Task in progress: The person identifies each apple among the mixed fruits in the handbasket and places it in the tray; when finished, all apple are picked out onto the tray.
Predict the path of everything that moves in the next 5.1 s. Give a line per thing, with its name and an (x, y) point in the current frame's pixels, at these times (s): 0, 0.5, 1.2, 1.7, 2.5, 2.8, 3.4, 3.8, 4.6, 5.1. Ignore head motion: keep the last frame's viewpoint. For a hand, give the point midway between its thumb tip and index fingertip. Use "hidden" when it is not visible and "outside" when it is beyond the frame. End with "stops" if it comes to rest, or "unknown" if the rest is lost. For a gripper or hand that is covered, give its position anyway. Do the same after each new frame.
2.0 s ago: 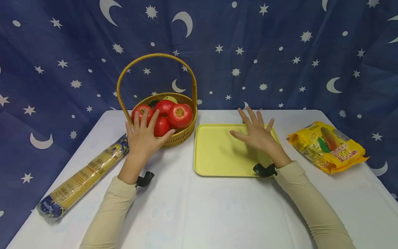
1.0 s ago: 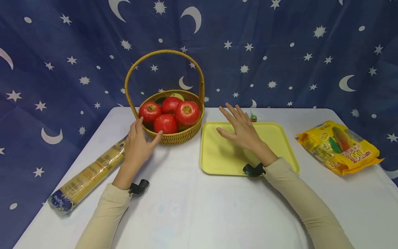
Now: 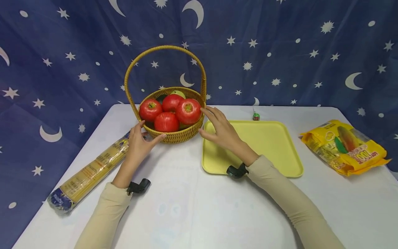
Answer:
red apple: (188, 111) (188, 111) (188, 112) (188, 112) (190, 112) (191, 112) (196, 115) (201, 115) (209, 114) (214, 112)
right hand: (200, 119) (191, 114) (187, 111) (184, 111) (187, 110) (188, 111) (193, 113) (198, 114) (206, 112) (213, 111)

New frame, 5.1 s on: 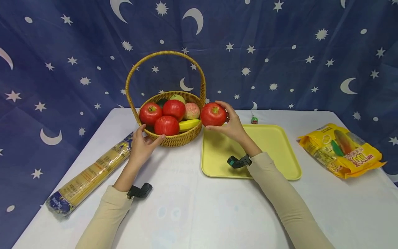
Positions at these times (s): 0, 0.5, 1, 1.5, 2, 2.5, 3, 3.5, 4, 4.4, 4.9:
red apple: (213, 116) (217, 117) (216, 124) stops
right hand: (212, 114) (215, 116) (213, 122) (213, 125) (213, 124) (213, 124) (214, 122) (213, 119) (209, 118) (206, 118) (194, 126)

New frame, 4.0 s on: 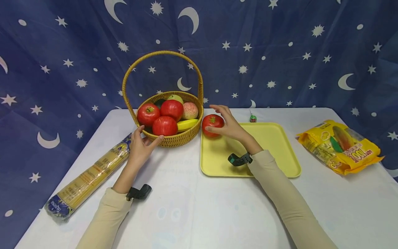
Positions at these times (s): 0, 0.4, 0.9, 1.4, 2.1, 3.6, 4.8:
right hand: (207, 118) (204, 118) (192, 126) (189, 127) (179, 127) (161, 123) (161, 124)

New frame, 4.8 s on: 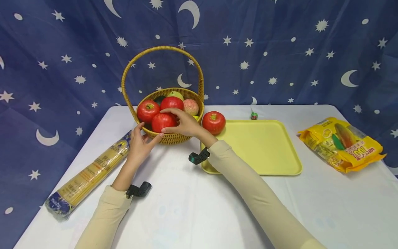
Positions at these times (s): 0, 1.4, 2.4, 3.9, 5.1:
red apple: (164, 123) (165, 121) (167, 121) (170, 121) (179, 120)
right hand: (161, 121) (164, 117) (167, 118) (169, 118) (180, 118)

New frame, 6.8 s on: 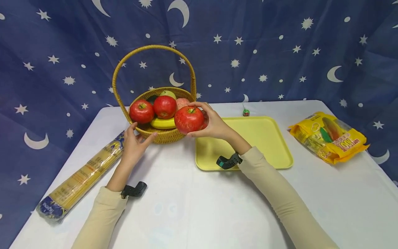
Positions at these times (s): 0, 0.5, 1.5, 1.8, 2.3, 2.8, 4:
red apple: (189, 120) (196, 120) (215, 117) (218, 115) (224, 114) (229, 115) (230, 121)
right hand: (188, 119) (195, 120) (213, 115) (217, 114) (222, 113) (227, 112) (228, 120)

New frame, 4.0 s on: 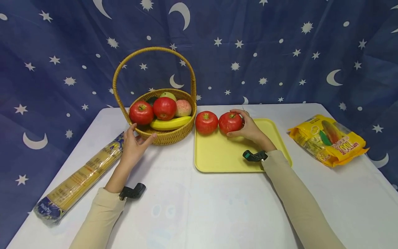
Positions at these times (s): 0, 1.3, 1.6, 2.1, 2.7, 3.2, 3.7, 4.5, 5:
right hand: (228, 122) (230, 118) (231, 116) (231, 113) (228, 111) (225, 112) (218, 115) (198, 122) (186, 116)

